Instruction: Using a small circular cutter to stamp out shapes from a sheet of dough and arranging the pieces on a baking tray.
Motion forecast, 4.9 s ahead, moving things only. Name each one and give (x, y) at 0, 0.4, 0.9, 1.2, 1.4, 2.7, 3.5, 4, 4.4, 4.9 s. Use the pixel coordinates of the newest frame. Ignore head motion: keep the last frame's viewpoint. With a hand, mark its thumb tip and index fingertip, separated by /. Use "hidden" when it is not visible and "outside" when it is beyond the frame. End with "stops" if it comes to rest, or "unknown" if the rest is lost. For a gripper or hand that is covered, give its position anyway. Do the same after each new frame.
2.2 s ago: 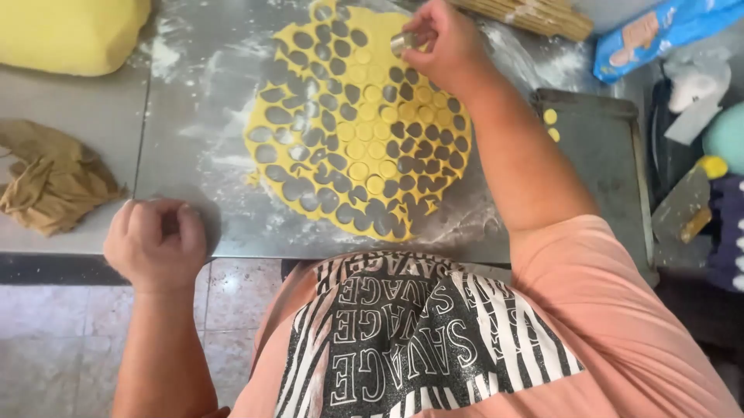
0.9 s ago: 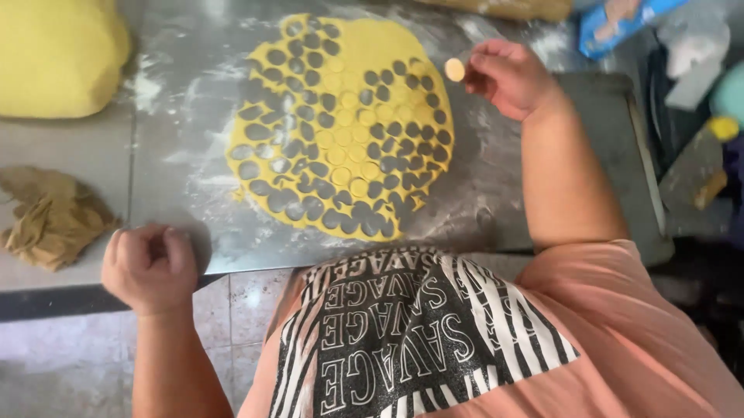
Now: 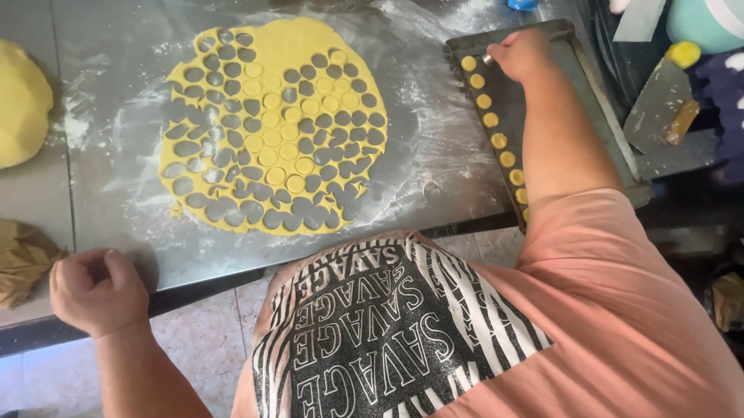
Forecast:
small round metal cutter: (488, 58) (494, 55) (398, 13) (260, 50) (257, 55) (261, 41) (248, 36) (251, 30) (256, 34) (278, 14)
yellow dough disc: (453, 57) (485, 60) (482, 61) stops
right hand: (489, 46)/(498, 55) (502, 43)/(498, 53) (388, 16)/outside (263, 60)/(253, 41) (259, 67)/(248, 49) (264, 49)/(258, 29) (249, 39)/(244, 23) (251, 36)/(248, 20) (256, 40)/(250, 27) (282, 5)/(280, 9)

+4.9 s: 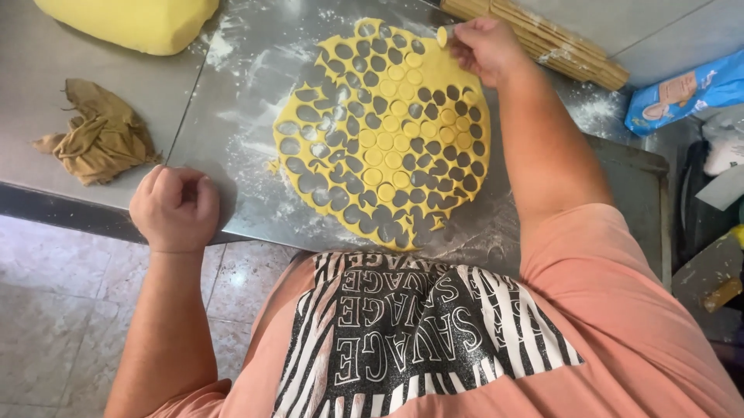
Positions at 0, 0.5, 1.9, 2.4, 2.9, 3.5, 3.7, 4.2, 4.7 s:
small round metal cutter: (449, 37) (608, 164) (600, 183) (473, 77) (439, 76) (448, 68) (496, 83) (607, 203) (606, 205)
yellow dough disc: (442, 37) (599, 164) (589, 185) stops
yellow dough disc: hidden hidden hidden hidden hidden hidden (488, 81) (543, 146) (592, 203)
left hand: (195, 185)/(199, 186) (183, 194)/(185, 194) (180, 194)/(183, 195) (190, 191)/(195, 192) (195, 188)/(199, 190) (196, 188)/(200, 189) (194, 190)/(198, 192) (183, 191)/(181, 199) (181, 193)/(185, 198)
right hand: (458, 31)/(453, 34) (620, 158)/(614, 169) (609, 168)/(612, 182) (470, 86)/(474, 65) (437, 84)/(440, 67) (451, 72)/(452, 57) (504, 76)/(505, 75) (615, 198)/(613, 212) (620, 203)/(608, 206)

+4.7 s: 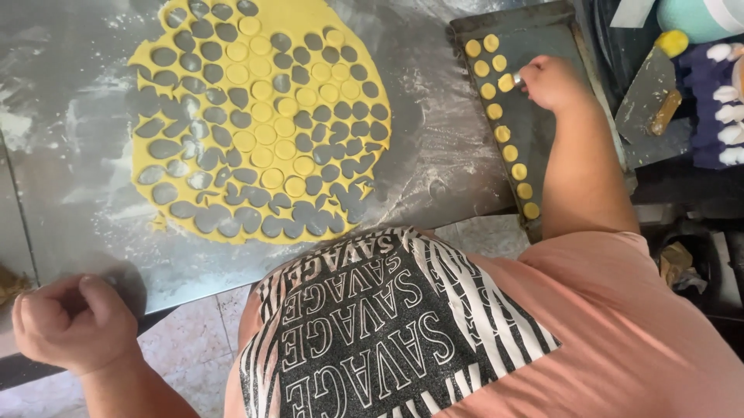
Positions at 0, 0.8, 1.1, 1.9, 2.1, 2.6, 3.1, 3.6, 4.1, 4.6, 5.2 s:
small round metal cutter: (517, 79) (472, 39) (295, 6) (274, 20) (270, 10) (510, 52) (523, 102) (540, 92) outside outside outside
yellow dough disc: hidden hidden hidden hidden hidden (501, 53) (518, 104) stops
left hand: (76, 292)/(83, 295) (83, 291)/(84, 294) (89, 286)/(94, 288) (91, 284)/(93, 289) (91, 281)/(96, 284) (81, 292)/(89, 293) (84, 288)/(87, 294) (85, 289)/(90, 290) (96, 284)/(102, 281) (92, 286)/(95, 285) (89, 282)/(94, 283)
right hand: (529, 71)/(521, 78) (473, 34)/(484, 41) (295, 19)/outside (275, 25)/(275, 9) (273, 10)/(277, 1) (519, 40)/(515, 50) (528, 90)/(536, 108) (551, 84)/(546, 92) (307, 1)/outside (271, 0)/outside outside

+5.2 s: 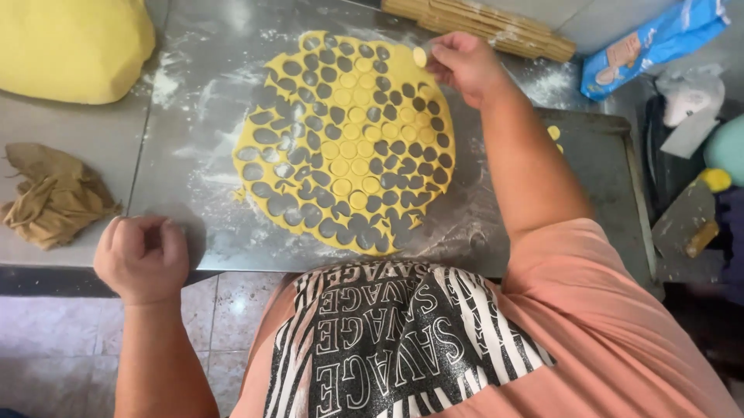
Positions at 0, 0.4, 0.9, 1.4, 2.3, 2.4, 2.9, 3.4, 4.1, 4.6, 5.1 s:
small round metal cutter: (428, 57) (579, 184) (574, 208) (580, 208) (413, 74) (408, 70) (408, 76) (488, 104) (581, 230) (594, 228) (537, 151)
yellow dough disc: (420, 57) (491, 130) (566, 209) (572, 207) stops
yellow dough disc: hidden hidden hidden hidden hidden hidden hidden (478, 103) (573, 230) stops
right hand: (433, 49)/(429, 48) (588, 182)/(582, 188) (582, 208)/(576, 213) (587, 208)/(578, 215) (415, 79)/(414, 61) (409, 77)/(405, 58) (406, 81)/(405, 66) (496, 98)/(495, 103) (589, 226)/(585, 243) (599, 228)/(591, 233) (539, 157)/(549, 155)

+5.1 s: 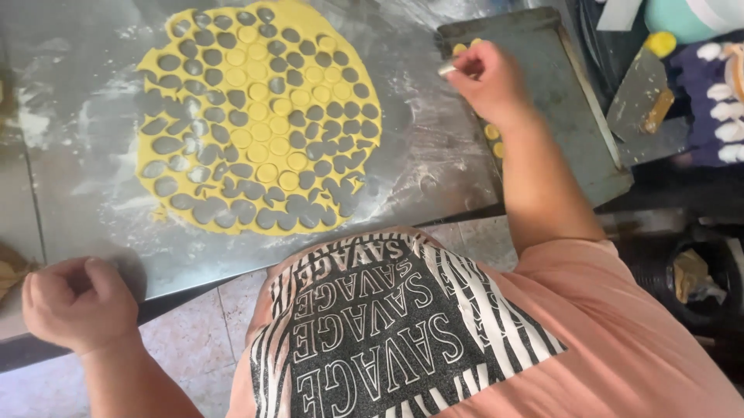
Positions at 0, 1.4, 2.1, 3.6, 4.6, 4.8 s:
small round metal cutter: (446, 70) (454, 48) (532, 148) (509, 85) (314, 9) (310, 8)
yellow dough disc: hidden (446, 50) hidden (529, 152) stops
left hand: (83, 272)/(88, 273) (72, 279)/(78, 281) (64, 261)/(71, 256) (78, 260)/(80, 264) (96, 262)/(101, 261) (96, 265)/(102, 262)
right hand: (451, 75)/(460, 70) (461, 36)/(459, 42) (545, 146)/(542, 157) (515, 80)/(515, 81) (317, 18)/(306, 3) (312, 17)/outside

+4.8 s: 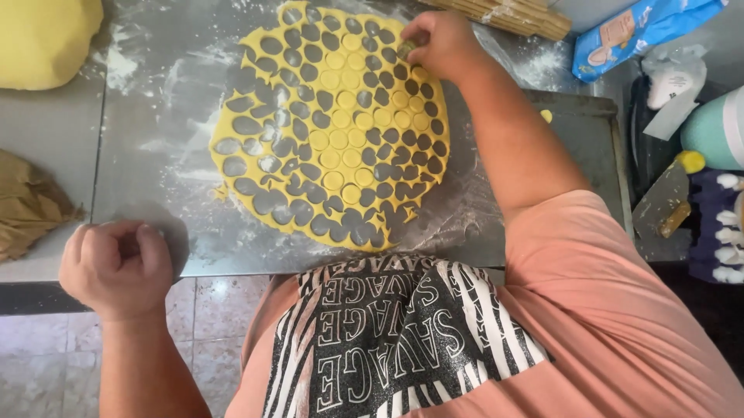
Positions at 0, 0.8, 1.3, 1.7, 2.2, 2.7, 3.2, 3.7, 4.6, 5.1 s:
small round metal cutter: (407, 50) (578, 264) (569, 258) (582, 260) (539, 163) (417, 31) (410, 39) (501, 100) (585, 276) (587, 269)
yellow dough disc: hidden hidden hidden hidden hidden hidden hidden (494, 97) (575, 276) (561, 275)
left hand: (131, 238)/(139, 238) (170, 217)/(171, 213) (137, 237)/(138, 231) (130, 236)/(135, 232) (125, 240)/(130, 244) (137, 240)/(145, 244) (135, 238)/(136, 246) (131, 242)/(130, 248) (160, 236)/(158, 240) (124, 233)/(126, 236)
right hand: (406, 58)/(403, 37) (582, 264)/(582, 273) (576, 253)/(591, 278) (594, 256)/(578, 254) (539, 166)/(551, 174) (413, 39)/(416, 24) (411, 46)/(406, 29) (508, 97)/(511, 94) (588, 277)/(602, 300) (589, 271)/(587, 276)

